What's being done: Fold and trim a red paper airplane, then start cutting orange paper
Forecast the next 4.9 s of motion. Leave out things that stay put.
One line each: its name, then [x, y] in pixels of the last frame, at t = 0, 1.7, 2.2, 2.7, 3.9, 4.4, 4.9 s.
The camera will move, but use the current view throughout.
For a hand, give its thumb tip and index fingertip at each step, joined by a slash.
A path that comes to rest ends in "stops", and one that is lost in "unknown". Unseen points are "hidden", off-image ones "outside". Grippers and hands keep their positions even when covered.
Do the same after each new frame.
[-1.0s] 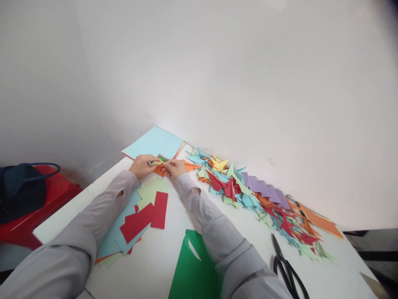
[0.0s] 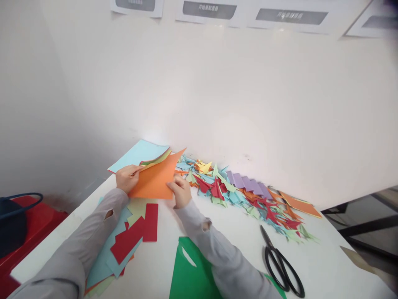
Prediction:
orange paper sheet: [157, 178] outside outside outside [238, 285] [236, 246] [229, 238]
left hand: [138, 170]/[144, 168] outside outside outside [207, 283]/[218, 274] [208, 251]/[208, 258] [200, 236]/[202, 232]

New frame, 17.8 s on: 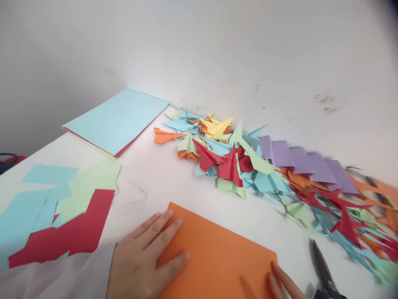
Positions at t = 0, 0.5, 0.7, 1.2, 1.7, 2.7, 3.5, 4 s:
orange paper sheet: [215, 262] [215, 276] [210, 282] [213, 280] [209, 279] [209, 277] [206, 275] [208, 282]
left hand: [172, 257]/[189, 249] outside/[189, 253] [176, 271]/[189, 251] [208, 297]/[212, 240] outside/[219, 238] outside/[239, 272] outside outside

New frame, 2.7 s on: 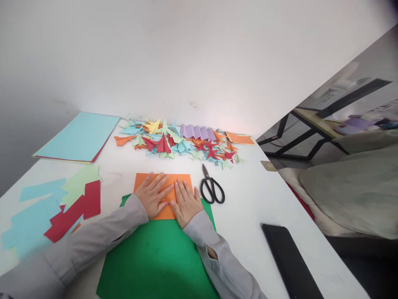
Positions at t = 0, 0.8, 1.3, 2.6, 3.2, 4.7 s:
orange paper sheet: [164, 194] [162, 194] [162, 195] [165, 186] [167, 174] [166, 175]
left hand: [168, 202]/[174, 186] [163, 229]/[177, 219] [136, 239]/[154, 220] [134, 222]/[149, 208] [159, 204]/[162, 190] [162, 192]/[162, 192]
right hand: [171, 200]/[175, 183] [172, 198]/[177, 182] [170, 200]/[175, 182] [179, 212]/[177, 195] [158, 207]/[162, 191] [186, 200]/[184, 196]

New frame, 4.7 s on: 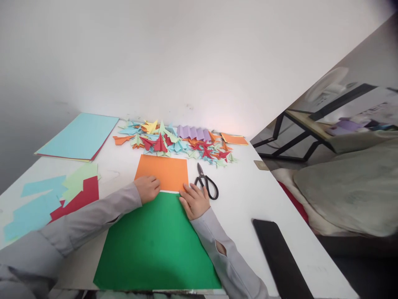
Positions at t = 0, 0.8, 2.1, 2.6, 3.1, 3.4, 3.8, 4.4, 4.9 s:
orange paper sheet: [162, 173] [167, 177] [157, 187] [150, 185] [166, 191] [169, 188] [172, 165] [170, 181] [168, 182]
right hand: [181, 196]/[179, 192] [176, 191]/[170, 190] [176, 201]/[175, 193] [168, 201]/[166, 203] [193, 202]/[187, 200] [205, 200]/[197, 194] [200, 186]/[191, 185] [193, 188]/[187, 192] [190, 193]/[185, 192]

